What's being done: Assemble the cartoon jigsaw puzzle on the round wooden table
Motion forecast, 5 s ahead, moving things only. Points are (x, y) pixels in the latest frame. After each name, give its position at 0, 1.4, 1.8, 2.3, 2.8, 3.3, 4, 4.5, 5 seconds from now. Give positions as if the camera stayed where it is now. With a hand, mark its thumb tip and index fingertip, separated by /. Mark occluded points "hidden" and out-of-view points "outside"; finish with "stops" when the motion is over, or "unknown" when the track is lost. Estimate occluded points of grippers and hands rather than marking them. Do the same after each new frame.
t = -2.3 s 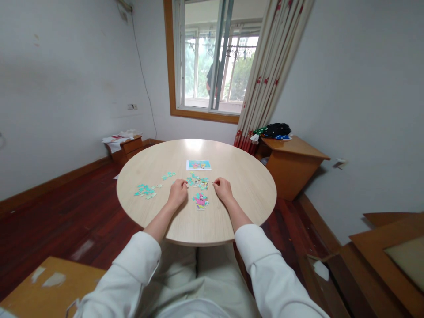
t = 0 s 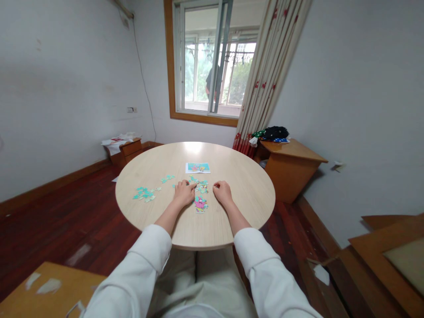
teal puzzle piece with dark marking: hidden hidden hidden hidden hidden hidden (190, 189) (182, 185) (180, 185)
left hand: (193, 189)/(196, 185) (193, 193)/(194, 191) (193, 192)/(194, 191) (188, 188)/(192, 188) (189, 189)/(192, 189) (191, 191)/(191, 190) (190, 188)/(191, 191) (179, 179)/(182, 183) (181, 180)/(178, 178)

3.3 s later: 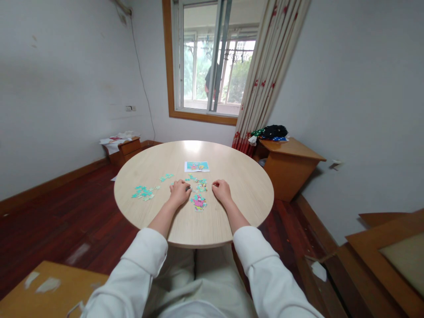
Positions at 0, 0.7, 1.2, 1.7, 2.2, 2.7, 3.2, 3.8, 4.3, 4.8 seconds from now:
teal puzzle piece with dark marking: hidden (189, 188) (181, 184) (179, 184) (178, 184) (184, 187) (185, 188) (182, 186) (179, 184) (183, 184)
left hand: (190, 189)/(191, 188) (189, 186)/(190, 189) (178, 177)/(181, 181) (180, 179)/(177, 177) (175, 178)/(182, 174) (176, 175)/(192, 178) (181, 177)/(193, 179) (180, 183)/(182, 175) (179, 180)/(183, 175) (182, 186)/(184, 176)

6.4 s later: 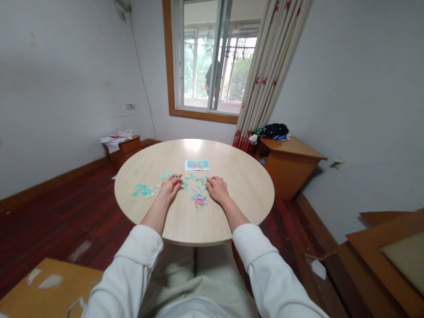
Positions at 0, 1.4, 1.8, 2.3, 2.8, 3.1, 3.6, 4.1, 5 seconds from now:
right hand: (207, 183)/(206, 180) (212, 185)/(205, 186) (211, 185)/(205, 185) (208, 186)/(204, 184) (208, 187)/(203, 186) (208, 187)/(203, 184) (203, 190)/(197, 190) (204, 189)/(203, 189) (204, 189)/(205, 188)

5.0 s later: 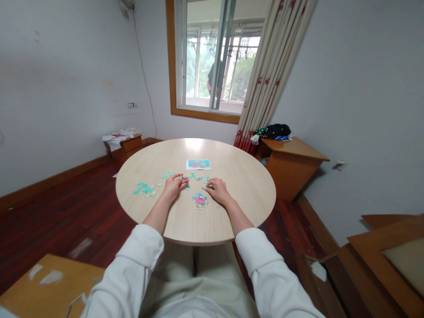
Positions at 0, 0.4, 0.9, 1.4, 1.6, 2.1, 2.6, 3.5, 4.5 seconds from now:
teal puzzle piece with dark marking: (182, 178) (182, 178) (183, 178) (183, 178) (183, 178) (189, 181) (190, 180) (185, 179) hidden
small multicolored puzzle piece: (204, 187) (204, 187) (215, 180) stops
left hand: (183, 179)/(182, 175) (183, 179)/(182, 175) (184, 178)/(182, 176) (184, 180)/(183, 176) (184, 182)/(184, 176) (189, 184)/(191, 176) (189, 185)/(192, 177) (186, 177)/(185, 177) (198, 192)/(194, 196)
right hand: (206, 189)/(206, 188) (207, 188)/(205, 188) (213, 179)/(214, 178) (219, 175)/(221, 178) (219, 175)/(221, 177) stops

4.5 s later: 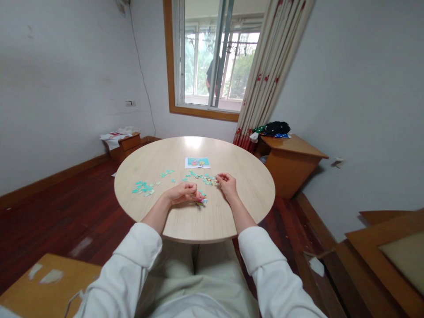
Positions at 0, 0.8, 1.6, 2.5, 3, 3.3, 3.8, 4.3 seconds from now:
assembled pink cartoon puzzle section: (201, 198) (199, 193) stops
left hand: (196, 190)/(193, 194) (197, 184)/(195, 188) (197, 184)/(194, 188) (196, 183)/(193, 187) (195, 180)/(192, 185) (191, 176)/(193, 180) (190, 181)/(191, 173) (188, 180)/(187, 171)
right hand: (216, 176)/(218, 176) (201, 191)/(200, 192) (200, 193)/(199, 193) (202, 192)/(203, 190) (202, 194)/(203, 192) (204, 188)/(206, 189) stops

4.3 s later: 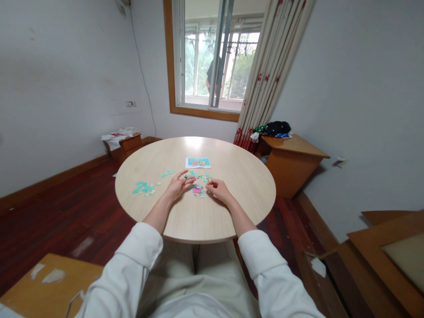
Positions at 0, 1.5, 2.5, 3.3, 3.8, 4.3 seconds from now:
teal puzzle piece with dark marking: (186, 178) (193, 180) (195, 183) (200, 188) hidden hidden
left hand: (189, 180)/(188, 171) (193, 178)/(191, 180) (196, 182)/(193, 185) (201, 187)/(198, 189) (195, 179)/(193, 183) (200, 190)/(197, 191)

